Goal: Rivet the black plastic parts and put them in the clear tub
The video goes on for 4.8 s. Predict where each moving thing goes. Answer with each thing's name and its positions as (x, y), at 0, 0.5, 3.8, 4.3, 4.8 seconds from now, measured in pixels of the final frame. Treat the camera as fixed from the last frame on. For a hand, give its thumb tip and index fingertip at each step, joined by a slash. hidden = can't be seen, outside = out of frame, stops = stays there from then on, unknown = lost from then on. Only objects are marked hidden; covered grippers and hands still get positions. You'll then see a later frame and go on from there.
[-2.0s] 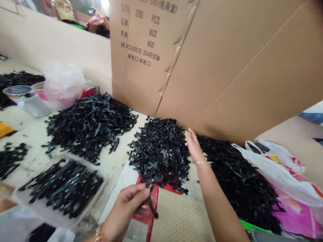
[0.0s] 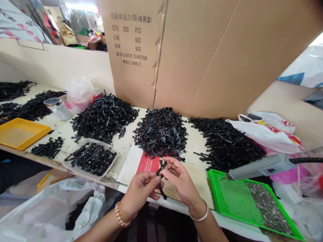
black plastic cross-shaped part: (161, 176) (157, 174) (145, 201) (144, 198) (164, 191)
left hand: (164, 177)/(163, 183) (159, 174)/(153, 170) (145, 195)/(143, 197) (145, 193)/(141, 195) (166, 186)/(162, 189)
right hand: (163, 170)/(163, 160) (164, 169)/(167, 166) unknown

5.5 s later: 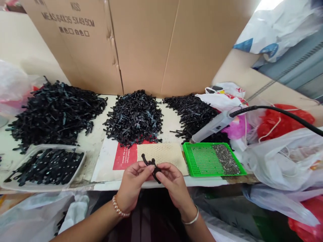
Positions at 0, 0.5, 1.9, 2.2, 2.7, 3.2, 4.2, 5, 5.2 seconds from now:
black plastic cross-shaped part: (152, 168) (154, 163) (175, 161) stops
grey corded electric screwdriver: (213, 127) (213, 127) (232, 155) (232, 154) (232, 155) (232, 155) (212, 141) stops
left hand: (156, 168)/(149, 170) (158, 162)/(153, 163) (182, 162)/(176, 160) (181, 162)/(175, 160) (181, 162)/(175, 159) (180, 162)/(175, 159) (183, 162)/(176, 161) stops
right hand: (158, 174)/(159, 168) (163, 169)/(163, 159) (215, 149)/(215, 149) (214, 149)/(215, 149) (214, 149)/(215, 149) (213, 150)/(214, 149) (200, 135)/(197, 135) stops

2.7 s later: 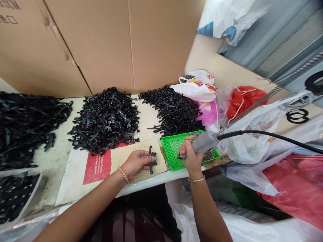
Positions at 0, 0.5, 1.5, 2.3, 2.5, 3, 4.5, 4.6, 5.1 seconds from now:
grey corded electric screwdriver: (200, 145) (200, 145) (174, 136) (175, 136) (175, 137) (174, 136) (198, 142) stops
right hand: (186, 141)/(188, 140) (185, 141)/(187, 141) (167, 130)/(167, 129) (166, 132)/(166, 131) (166, 132)/(167, 131) (163, 133)/(164, 132) (184, 138)/(185, 137) (184, 138)/(185, 137) (188, 137)/(189, 135)

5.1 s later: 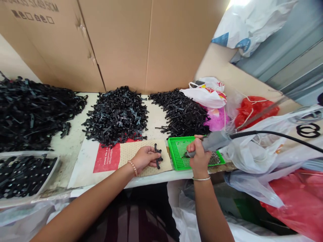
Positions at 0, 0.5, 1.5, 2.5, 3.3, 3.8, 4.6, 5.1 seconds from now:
grey corded electric screwdriver: (210, 143) (191, 140) (187, 141) (211, 140) (205, 140) (210, 140) (186, 135) (187, 136)
right hand: (197, 138)/(197, 137) (177, 137)/(176, 136) (174, 140)/(173, 138) (198, 135)/(198, 135) (192, 137)/(193, 136) (196, 135)/(197, 133) (174, 131)/(173, 131) (174, 132)/(174, 131)

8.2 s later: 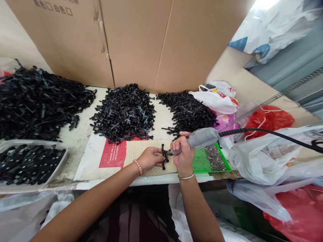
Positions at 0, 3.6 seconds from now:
left hand: (167, 159)/(167, 155) outside/(10, 172)

